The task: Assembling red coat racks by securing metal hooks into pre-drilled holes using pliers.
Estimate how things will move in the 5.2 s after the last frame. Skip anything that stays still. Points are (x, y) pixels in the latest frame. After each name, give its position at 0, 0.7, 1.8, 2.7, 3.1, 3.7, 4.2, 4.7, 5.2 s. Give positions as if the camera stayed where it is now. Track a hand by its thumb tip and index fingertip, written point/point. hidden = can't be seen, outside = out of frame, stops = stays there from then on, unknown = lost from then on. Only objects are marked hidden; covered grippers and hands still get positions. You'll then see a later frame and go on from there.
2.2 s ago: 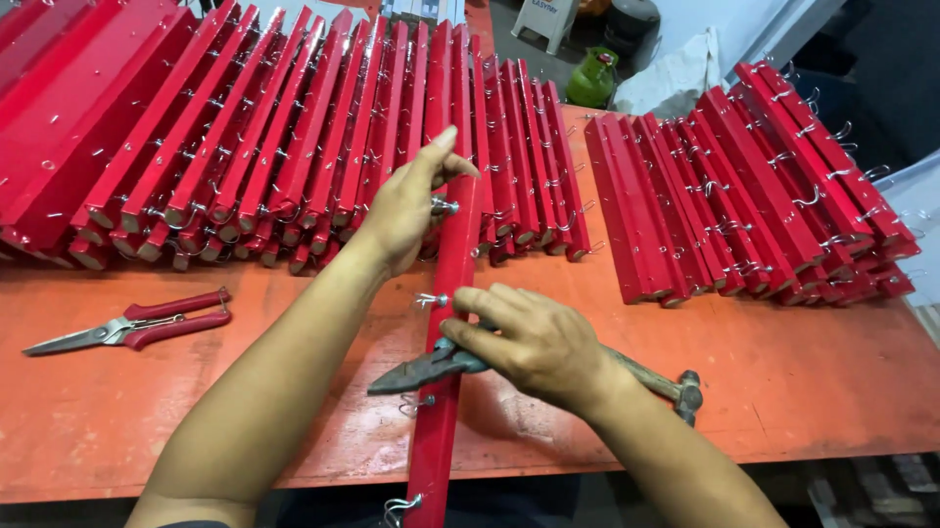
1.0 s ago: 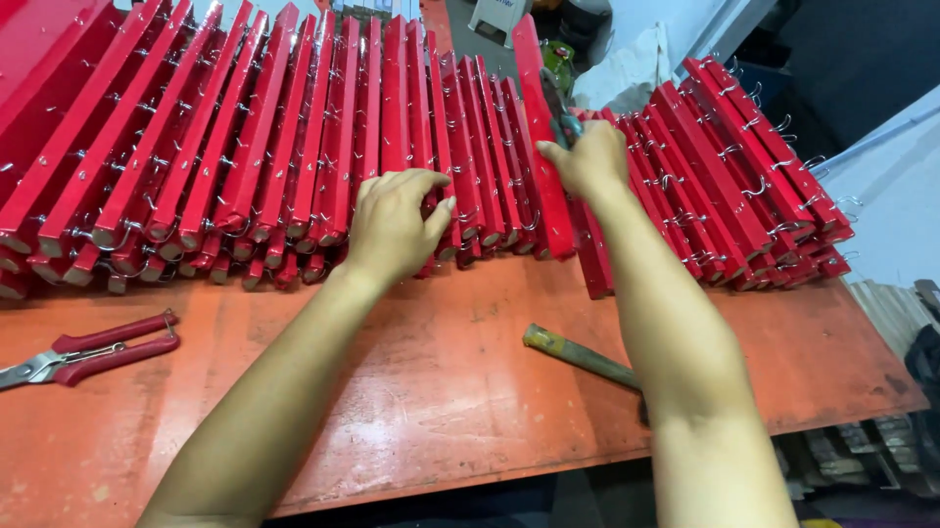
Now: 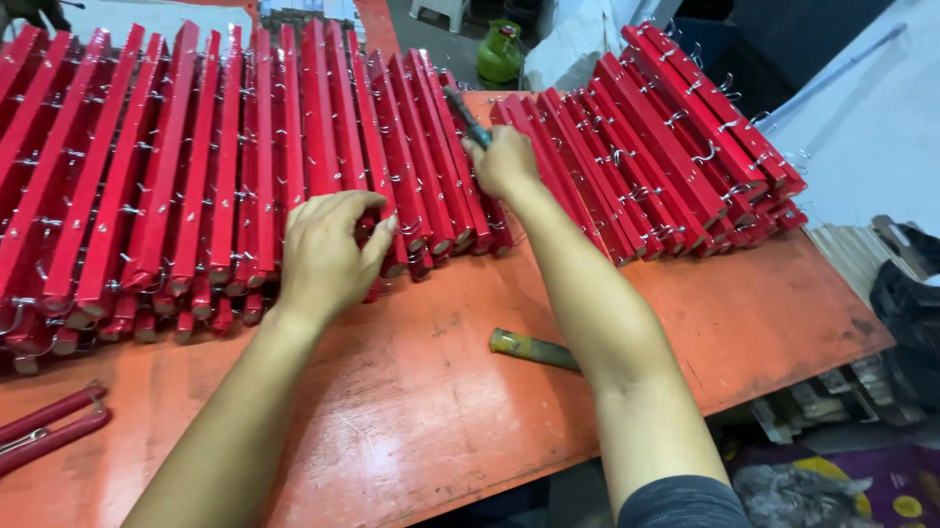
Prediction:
red coat rack with metal hooks: hidden (572, 180) (493, 135) (385, 240) (391, 308) (305, 416) (293, 419) (302, 424) (277, 457)
teal-handled pliers: (474, 128) (573, 162) (548, 150) (515, 165) (456, 193) (359, 310) (344, 311) (354, 309) (402, 311)
left hand: (388, 226)/(385, 204) (388, 226)/(385, 206) (385, 211)/(375, 168) (357, 297)/(340, 273) (383, 342)/(347, 329) (179, 144)/(300, 191) (167, 154)/(292, 229) (229, 190)/(273, 251) (282, 241)/(257, 277)
right hand: (464, 151)/(480, 151) (578, 195)/(583, 181) (572, 160)/(560, 146) (448, 172)/(470, 179) (392, 216)/(415, 203) (308, 386)/(325, 344) (304, 397)/(319, 355) (328, 395)/(343, 341) (412, 327)/(410, 341)

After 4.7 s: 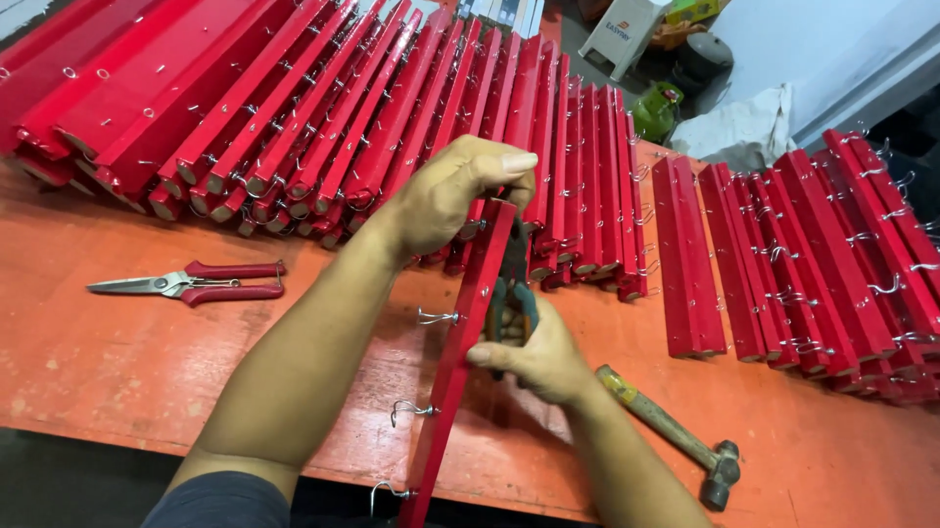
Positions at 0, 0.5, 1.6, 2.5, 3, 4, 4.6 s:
red coat rack with metal hooks: (457, 367) (465, 381) (460, 379) (470, 391) (469, 392) (444, 404) (437, 392)
teal-handled pliers: (513, 290) (590, 308) (514, 331) (520, 352) (514, 357) (547, 388) (523, 381)
left hand: (525, 153)/(519, 214) (549, 208)/(502, 229) (544, 204)/(524, 236) (470, 318)/(477, 302) (472, 233)/(520, 237) (488, 296)/(493, 252) (473, 283)/(481, 236)
right hand: (466, 354)/(487, 314) (602, 325)/(579, 338) (539, 303)/(489, 361) (479, 360)/(482, 336) (479, 373)/(481, 345) (553, 389)/(528, 400) (525, 362)/(517, 405)

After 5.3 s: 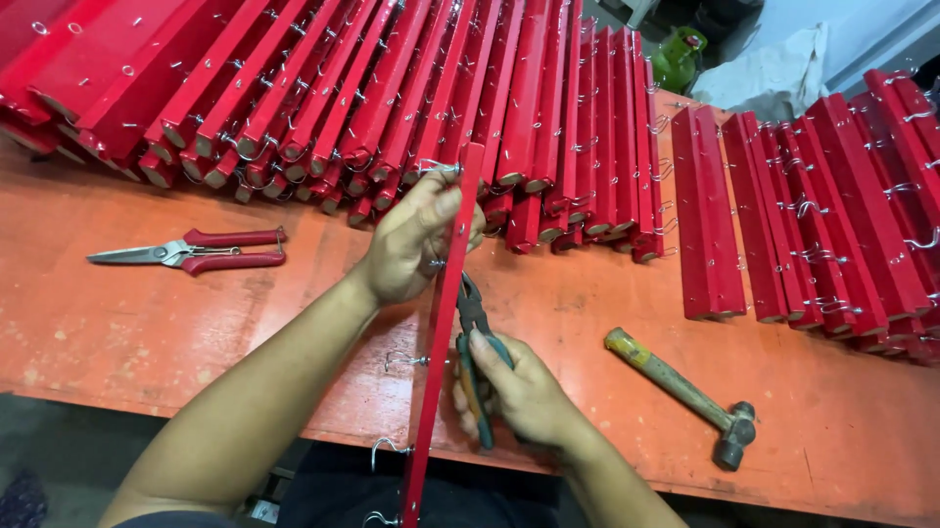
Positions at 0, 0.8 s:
red coat rack with metal hooks: (441, 337) (495, 222)
teal-handled pliers: (476, 349) (523, 222)
left hand: (454, 199)/(467, 191) (459, 134)/(492, 119)
right hand: (472, 339)/(467, 368) (480, 256)/(495, 246)

